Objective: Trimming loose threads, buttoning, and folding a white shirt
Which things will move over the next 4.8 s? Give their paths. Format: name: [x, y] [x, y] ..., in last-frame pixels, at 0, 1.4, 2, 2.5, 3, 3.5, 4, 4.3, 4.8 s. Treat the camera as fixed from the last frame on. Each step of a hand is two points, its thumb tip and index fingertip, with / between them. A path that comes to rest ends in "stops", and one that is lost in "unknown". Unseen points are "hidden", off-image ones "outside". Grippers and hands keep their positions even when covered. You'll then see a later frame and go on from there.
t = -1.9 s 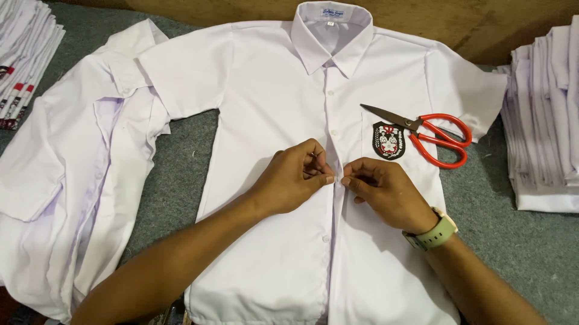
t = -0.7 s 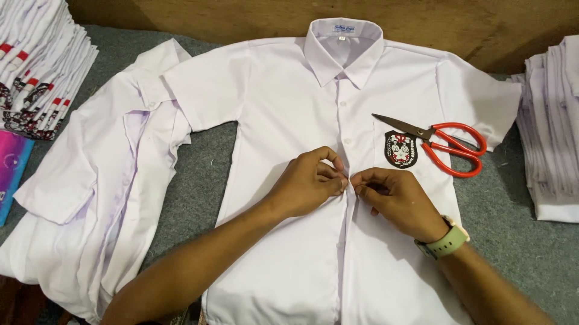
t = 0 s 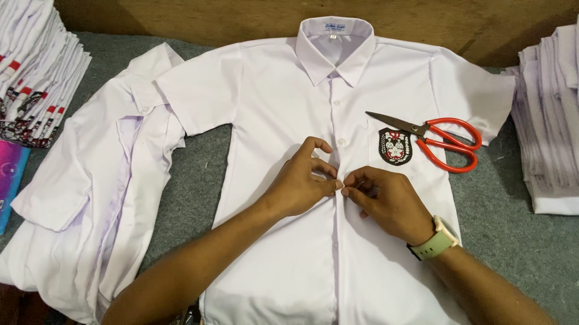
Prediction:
left hand: [336, 186]/[330, 155] [334, 195]/[359, 155] [333, 190]/[334, 184] [339, 188]/[334, 196] [333, 184]/[333, 191] [332, 183]/[330, 190] [331, 189]/[331, 196] stops

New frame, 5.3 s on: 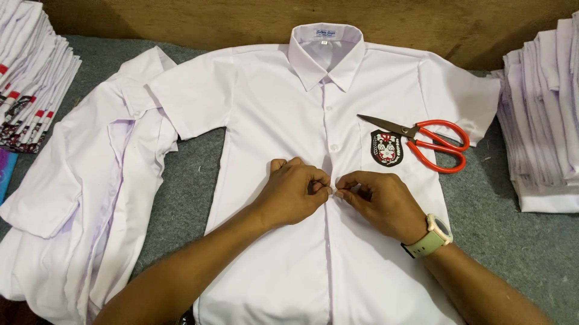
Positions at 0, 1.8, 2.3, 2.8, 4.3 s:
red-handled scissors: [415, 136] [415, 136] [415, 136] [415, 136] [515, 231]
right hand: [346, 195]/[341, 189] [301, 59]/[322, 65] [264, 48]/[268, 44] [262, 38]/[260, 39] [494, 250]/[509, 238]

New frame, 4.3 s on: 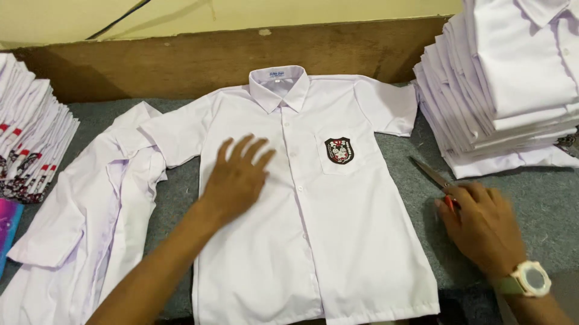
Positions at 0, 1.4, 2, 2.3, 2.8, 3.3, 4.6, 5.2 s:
left hand: [263, 171]/[271, 148] [347, 100]/[343, 85] [286, 197]/[283, 195] [297, 241]/[294, 228] [305, 242]/[302, 230] [301, 233]/[300, 227] [302, 221]/[294, 218] [298, 222]/[290, 216]
right hand: [435, 209]/[444, 198] [422, 302]/[445, 303] [334, 209]/[338, 211] [307, 243]/[331, 242] [323, 233]/[328, 236] [322, 227]/[323, 234] [317, 229]/[318, 231] [314, 228]/[314, 230]

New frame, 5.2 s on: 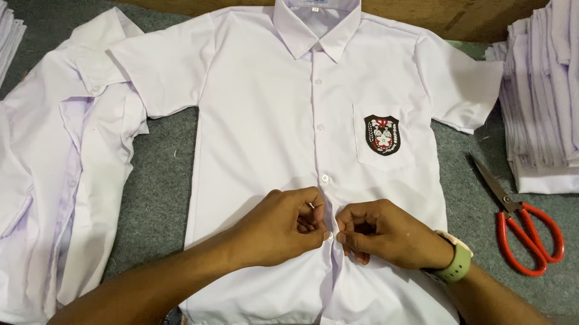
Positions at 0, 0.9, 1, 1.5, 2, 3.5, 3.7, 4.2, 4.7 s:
left hand: [324, 235]/[316, 227] [329, 236]/[317, 222] [328, 236]/[317, 222] [325, 234]/[312, 214] [323, 238]/[318, 201] [317, 238]/[320, 207] [327, 248]/[321, 207] [322, 245]/[323, 211] [315, 244]/[321, 206]
right hand: [341, 240]/[342, 245] [328, 244]/[332, 240] [326, 245]/[334, 240] [325, 248]/[329, 238] [328, 249]/[324, 234] [324, 245]/[325, 234] [328, 244]/[328, 236] [327, 240]/[329, 240] [331, 248]/[330, 241]

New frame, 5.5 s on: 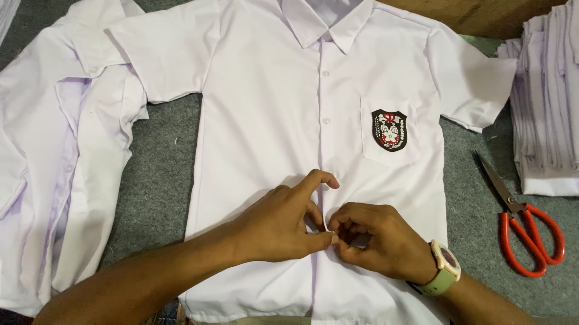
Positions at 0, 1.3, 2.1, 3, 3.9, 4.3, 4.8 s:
left hand: [331, 240]/[333, 193] [326, 232]/[324, 196] [215, 200]/[182, 207] [194, 323]/[195, 254] [208, 87]/[188, 72] [269, 0]/outside outside
right hand: [336, 244]/[331, 232] [339, 238]/[343, 241] [438, 235]/[453, 228] [437, 302]/[453, 264] [439, 100]/[454, 101] [396, 27]/[414, 18] outside

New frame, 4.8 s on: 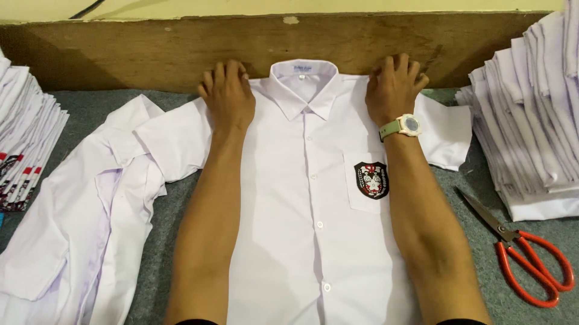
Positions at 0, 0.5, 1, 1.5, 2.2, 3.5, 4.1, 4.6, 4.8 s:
white short-sleeved shirt with pocket badge: [315, 212] [315, 218] [315, 219] [316, 219] [315, 217] [318, 216] [317, 212] [309, 142] [305, 103]
left hand: [243, 77]/[244, 76] [277, 91]/[276, 79] [282, 87]/[284, 77] [284, 90]/[294, 77] [292, 71]/[296, 68] [241, 77]/[237, 80] [234, 74]/[226, 84] unknown
right hand: [372, 75]/[382, 71] [317, 91]/[313, 87] [297, 106]/[297, 101] [304, 108]/[304, 116] [327, 86]/[340, 64] [382, 89]/[392, 86] [385, 69]/[402, 73] unknown

